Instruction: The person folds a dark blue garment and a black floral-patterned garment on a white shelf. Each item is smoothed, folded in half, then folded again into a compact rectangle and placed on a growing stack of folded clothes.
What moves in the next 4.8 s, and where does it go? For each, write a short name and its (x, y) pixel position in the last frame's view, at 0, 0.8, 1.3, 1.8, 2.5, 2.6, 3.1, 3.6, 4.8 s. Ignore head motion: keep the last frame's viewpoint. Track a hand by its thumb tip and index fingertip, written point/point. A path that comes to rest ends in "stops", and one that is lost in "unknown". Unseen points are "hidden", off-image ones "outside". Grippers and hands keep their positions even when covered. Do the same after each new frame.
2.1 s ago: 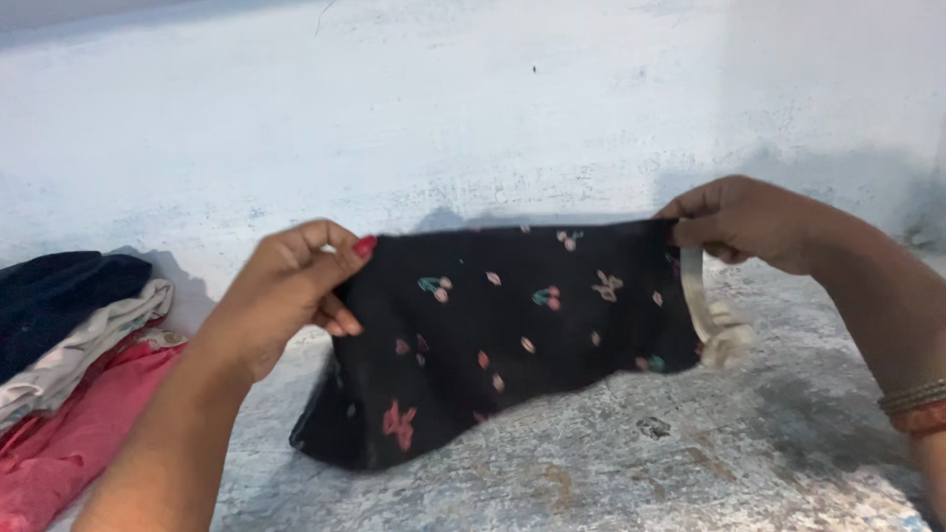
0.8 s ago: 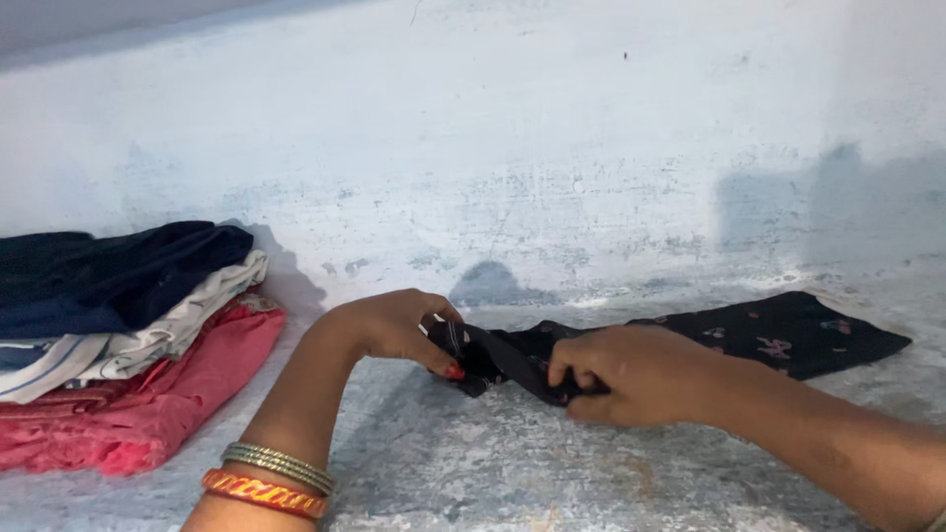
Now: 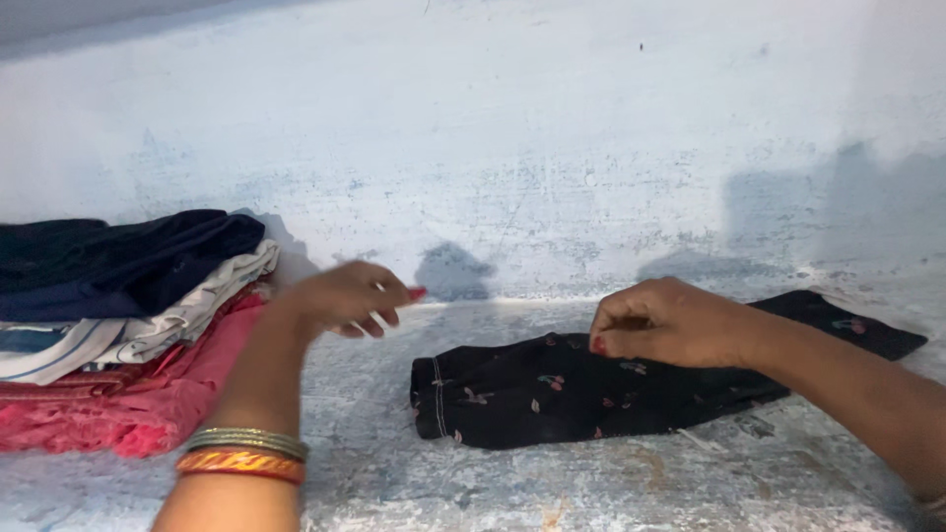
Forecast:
black floral-patterned garment: (650, 384) (655, 380) (650, 380) (618, 357) (588, 364) (596, 355) (604, 360) stops
left hand: (428, 297)/(407, 305) (454, 312)/(467, 279) (444, 364)/(441, 342) (410, 343)/(395, 332) (405, 342)/(405, 328) (393, 349)/(399, 334) (394, 348)/(379, 338) (566, 360)/(554, 309) (584, 381)/(554, 340)
right hand: (593, 349)/(601, 354) (624, 339)/(614, 328) (659, 311)/(657, 306) (808, 296)/(810, 286) (765, 313)/(792, 301) (797, 301)/(829, 293) (809, 314)/(835, 305) (582, 359)/(567, 320) (634, 347)/(620, 322)

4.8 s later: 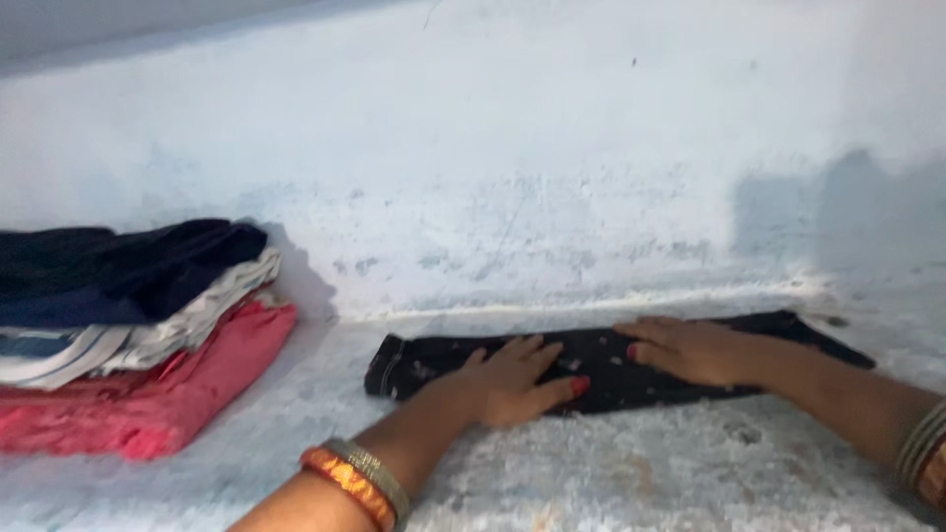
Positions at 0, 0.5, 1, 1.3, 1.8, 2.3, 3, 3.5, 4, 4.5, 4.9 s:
black floral-patterned garment: (606, 366) (613, 362) (621, 365) (614, 363) (624, 362) (638, 360) (584, 364) (582, 368) (585, 365) stops
left hand: (582, 386)/(552, 347) (481, 355)/(447, 328) (596, 367)/(576, 335) (594, 369)/(575, 331) (605, 376)/(587, 332) (608, 378)/(586, 338) (542, 282)/(508, 259) (640, 372)/(643, 352) (601, 335)/(583, 300) (575, 335)/(575, 317) (571, 361)/(613, 352)
right hand: (630, 354)/(616, 329) (635, 349)/(622, 321) (757, 293)/(769, 275) (781, 328)/(828, 324) (787, 304)/(804, 310) (747, 260)/(768, 239) (615, 305)/(618, 286) (674, 322)/(671, 324) (677, 329)/(633, 321) (689, 297)/(674, 296) (691, 308)/(676, 308)

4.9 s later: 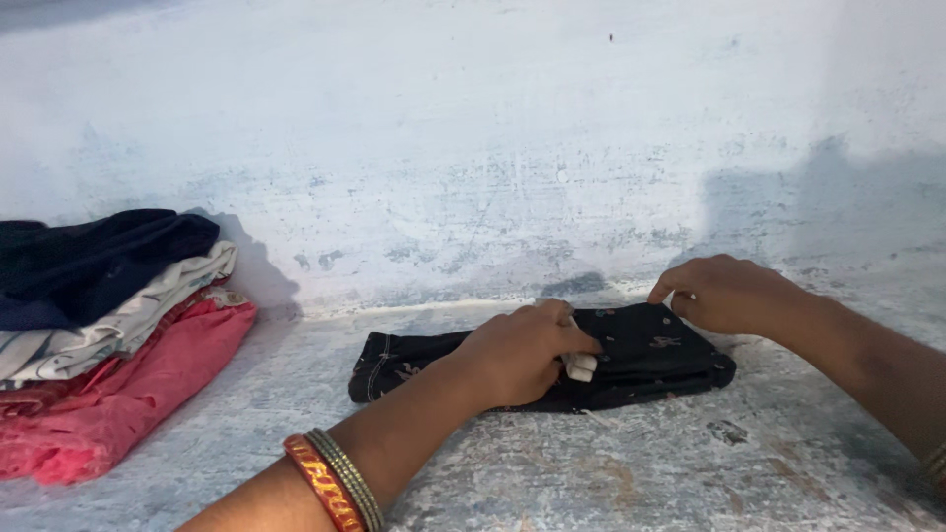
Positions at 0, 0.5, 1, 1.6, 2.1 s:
left hand: (550, 365)/(594, 354) (545, 373)/(571, 360) (579, 352)/(557, 358) (576, 341)/(548, 337) (573, 356)/(563, 343)
right hand: (674, 305)/(659, 305) (675, 311)/(661, 309) (668, 295)/(655, 301) (664, 327)/(637, 324) (677, 375)/(677, 379)

